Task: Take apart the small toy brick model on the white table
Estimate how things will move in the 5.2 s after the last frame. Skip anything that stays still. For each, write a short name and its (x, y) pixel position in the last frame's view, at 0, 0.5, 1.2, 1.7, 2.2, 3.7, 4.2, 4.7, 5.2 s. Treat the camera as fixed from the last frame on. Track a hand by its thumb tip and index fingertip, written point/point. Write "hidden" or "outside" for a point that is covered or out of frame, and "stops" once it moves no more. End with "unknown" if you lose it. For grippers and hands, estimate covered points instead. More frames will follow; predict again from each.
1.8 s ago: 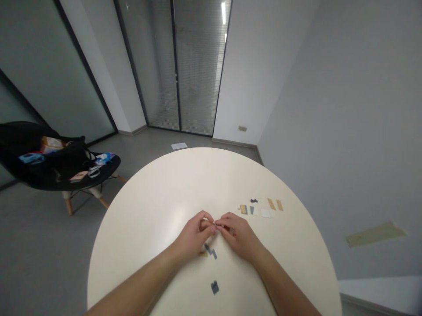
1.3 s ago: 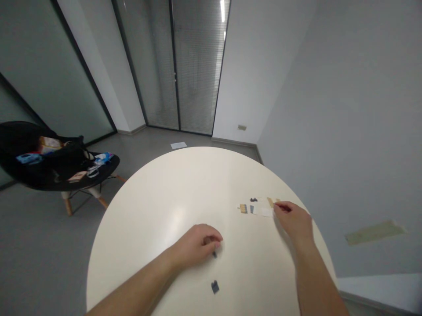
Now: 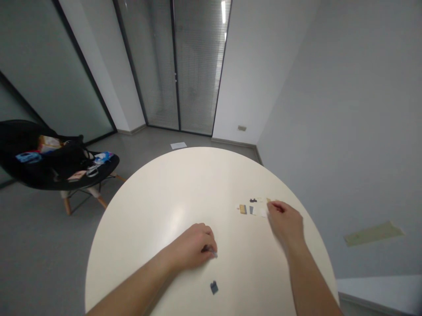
small gray brick: (215, 255) (216, 236) (216, 232) (216, 232) (221, 224) (276, 215) stops
long gray brick: (206, 250) (206, 250) (206, 250) (206, 250) (206, 250) (205, 250) (205, 251) (208, 249) (214, 234)
left hand: (212, 256)/(217, 257) (215, 240)/(212, 240) (217, 232)/(213, 235) (217, 233)/(212, 234) (217, 233)/(214, 235) (199, 252)/(208, 254) (197, 252)/(208, 255) (199, 249)/(206, 253) (208, 238)/(207, 239)
right hand: (270, 205)/(269, 206) (225, 226)/(222, 227) (218, 233)/(215, 233) (218, 234)/(217, 235) (225, 227)/(222, 227) (278, 213)/(280, 216) (279, 212)/(282, 216) (237, 214)/(234, 214) (219, 237)/(217, 240)

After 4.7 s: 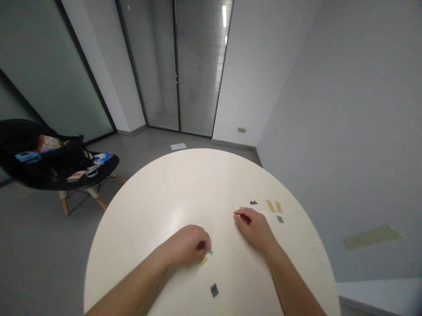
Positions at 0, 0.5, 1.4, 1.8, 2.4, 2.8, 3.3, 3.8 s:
long gray brick: (210, 251) (215, 237) (216, 233) (233, 226) (241, 225) (242, 225) (241, 225) hidden
left hand: (200, 251)/(207, 255) (209, 241)/(208, 242) (216, 237)/(208, 235) (213, 240)/(212, 240) (209, 269)/(205, 257) (205, 260)/(205, 259) (203, 255)/(206, 258) (203, 252)/(206, 254)
right hand: (238, 216)/(235, 216) (220, 239)/(218, 242) (219, 244)/(212, 230) (234, 232)/(230, 221) (242, 229)/(239, 220) (243, 228)/(239, 222) (242, 228)/(239, 221) (229, 230)/(225, 225)

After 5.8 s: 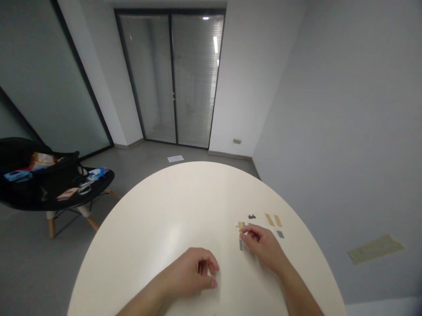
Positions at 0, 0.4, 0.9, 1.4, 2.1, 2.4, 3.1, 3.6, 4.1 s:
thin tan brick: (241, 232) hidden hidden hidden hidden hidden hidden (244, 244) (244, 244)
dark gray square brick: hidden hidden hidden hidden (222, 265) (216, 254) (218, 258) (249, 240) (258, 248)
left hand: (214, 287)/(216, 276) outside/(222, 304) outside/(221, 314) outside/(225, 313) (218, 268)/(224, 269) (215, 255)/(219, 256) (213, 260)/(219, 261) (209, 257)/(214, 246) (208, 292)/(216, 249)
right hand: (242, 235)/(240, 235) (249, 244)/(248, 247) (249, 243)/(252, 250) (245, 242)/(249, 251) (222, 256)/(224, 257) (217, 257)/(218, 254) (218, 264)/(220, 259) (251, 248)/(244, 240) (263, 253)/(254, 248)

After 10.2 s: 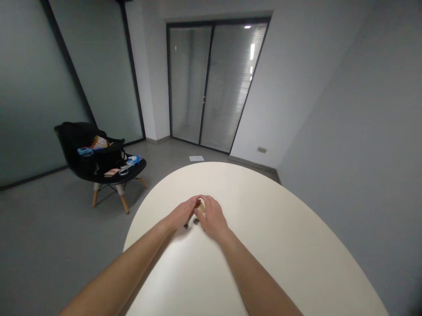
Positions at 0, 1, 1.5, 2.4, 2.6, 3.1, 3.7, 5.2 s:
bunch of loose toy bricks: (198, 212) (194, 218) (186, 221) (202, 214) (198, 204) (198, 213) (200, 214) (194, 214)
right hand: (197, 210)/(200, 196) (198, 227)/(194, 214) (191, 215)/(191, 200) (247, 208)/(243, 197) (253, 230)/(250, 220) (253, 229)/(250, 222) (252, 230)/(249, 226) outside/(282, 300)

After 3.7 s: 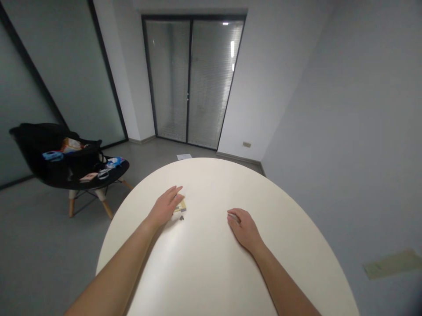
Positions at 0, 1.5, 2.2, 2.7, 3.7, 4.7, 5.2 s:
bunch of loose toy bricks: (179, 207) (174, 208) (174, 208) (174, 208) (182, 200) (175, 200) (175, 200)
left hand: (179, 195)/(181, 188) (182, 298)/(186, 261) (180, 296)/(185, 258) (181, 260)/(177, 220) (193, 206)/(187, 186) unknown
right hand: (230, 216)/(227, 213) (258, 310)/(255, 274) (257, 308)/(254, 273) (255, 303)/(252, 271) (256, 302)/(254, 270) (239, 251)/(240, 231) (238, 251)/(239, 231)

